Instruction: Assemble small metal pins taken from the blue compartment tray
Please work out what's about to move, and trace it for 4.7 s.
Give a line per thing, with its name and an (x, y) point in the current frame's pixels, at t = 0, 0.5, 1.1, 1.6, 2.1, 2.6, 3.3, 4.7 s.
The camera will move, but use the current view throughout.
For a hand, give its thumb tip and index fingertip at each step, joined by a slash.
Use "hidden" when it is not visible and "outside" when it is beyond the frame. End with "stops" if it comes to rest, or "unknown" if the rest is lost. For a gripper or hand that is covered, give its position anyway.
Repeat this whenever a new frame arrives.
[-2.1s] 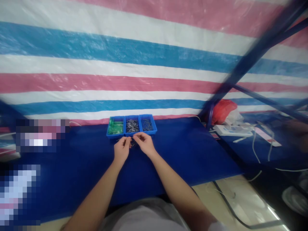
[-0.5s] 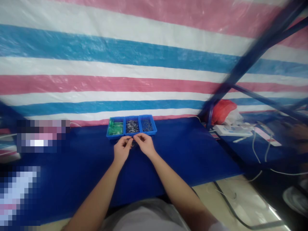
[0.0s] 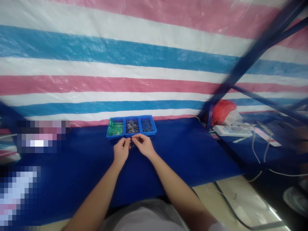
left hand: (129, 139)/(130, 145) (132, 140)/(131, 138) (132, 140)/(132, 139) (131, 140)/(132, 139) (130, 139)/(130, 139) (132, 140)/(131, 138) (129, 139)/(130, 146) (131, 140)/(130, 137)
right hand: (133, 139)/(132, 138) (133, 140)/(134, 140) (134, 139)/(134, 140) (134, 136)/(134, 144) (134, 135)/(135, 144) (135, 134)/(135, 142) (134, 135)/(135, 144) (136, 134)/(136, 141)

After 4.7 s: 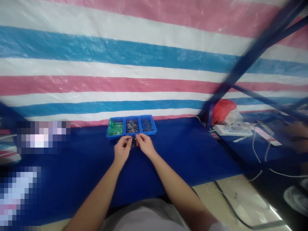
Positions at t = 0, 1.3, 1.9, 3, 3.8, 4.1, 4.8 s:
right hand: (136, 134)/(136, 141) (136, 146)/(131, 144) (136, 145)/(131, 146) (136, 145)/(130, 140) (134, 139)/(134, 136) stops

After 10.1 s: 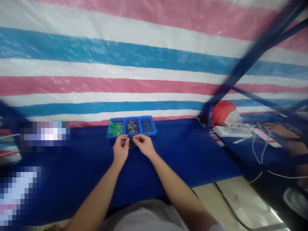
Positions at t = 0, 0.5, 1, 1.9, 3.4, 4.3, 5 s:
left hand: (129, 139)/(127, 136) (130, 139)/(127, 135) (129, 139)/(128, 137) (129, 139)/(129, 138) (130, 140)/(132, 143) (132, 140)/(131, 139) (130, 140)/(131, 143)

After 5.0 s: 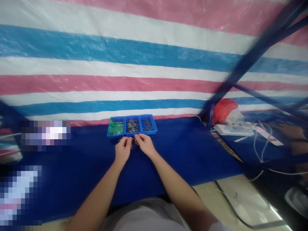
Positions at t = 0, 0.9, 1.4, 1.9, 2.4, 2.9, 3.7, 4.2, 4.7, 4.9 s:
left hand: (131, 139)/(131, 142) (130, 139)/(130, 138) (130, 139)/(131, 138) (130, 139)/(130, 138) (131, 139)/(130, 137) stops
right hand: (135, 135)/(136, 142) (134, 138)/(132, 135) (135, 144)/(132, 144) (137, 143)/(132, 141) (136, 138)/(135, 136) (134, 139)/(134, 137) stops

